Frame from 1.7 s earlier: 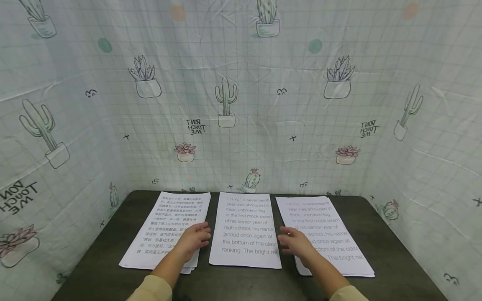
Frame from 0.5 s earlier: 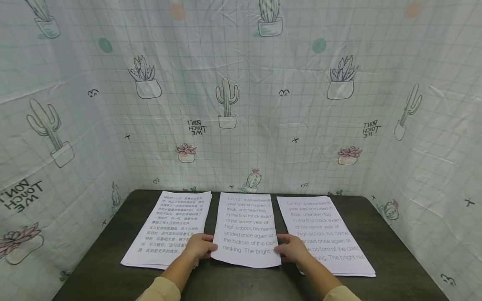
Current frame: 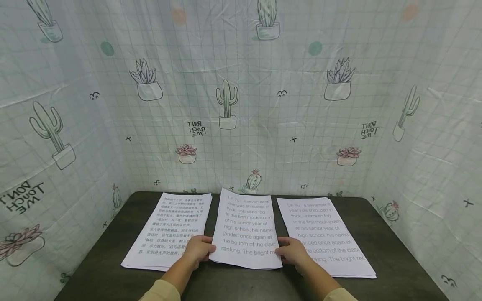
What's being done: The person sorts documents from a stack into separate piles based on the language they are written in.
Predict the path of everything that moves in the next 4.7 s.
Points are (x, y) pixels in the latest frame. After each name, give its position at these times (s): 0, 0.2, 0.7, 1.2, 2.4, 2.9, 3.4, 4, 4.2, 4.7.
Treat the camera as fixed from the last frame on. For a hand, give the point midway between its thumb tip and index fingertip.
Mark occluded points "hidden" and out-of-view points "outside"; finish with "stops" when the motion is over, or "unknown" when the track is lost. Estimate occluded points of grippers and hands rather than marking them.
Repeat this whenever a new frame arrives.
sheet with English text: (246, 228) (245, 227) (247, 227) (249, 222) (272, 211) (293, 213) (308, 215) (320, 221) (320, 223) (320, 230)
left hand: (223, 243) (224, 240) (225, 237) (227, 232) (247, 229) (269, 231) (285, 235) (299, 239) (302, 240) (304, 244)
right hand: (285, 245) (284, 245) (284, 243) (287, 237) (314, 231) (337, 232) (355, 235) (369, 239) (370, 241) (369, 244)

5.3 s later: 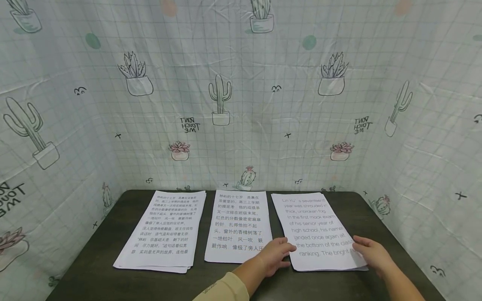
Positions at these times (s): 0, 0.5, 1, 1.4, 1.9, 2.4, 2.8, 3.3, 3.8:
left hand: (300, 242) (300, 241) (283, 234) (257, 224) (225, 219) (211, 220) (213, 228) (219, 240) (214, 235)
right hand: (360, 239) (357, 233) (340, 222) (319, 219) (298, 220) (286, 225) (284, 230) (281, 237) (277, 235)

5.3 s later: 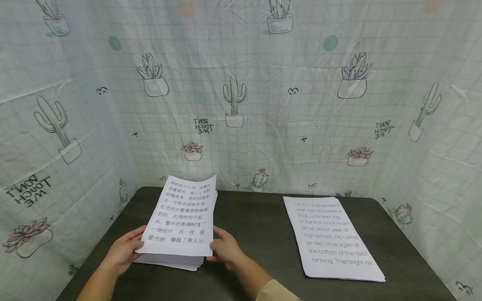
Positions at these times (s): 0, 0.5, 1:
right hand: (220, 235) (214, 240) (214, 244)

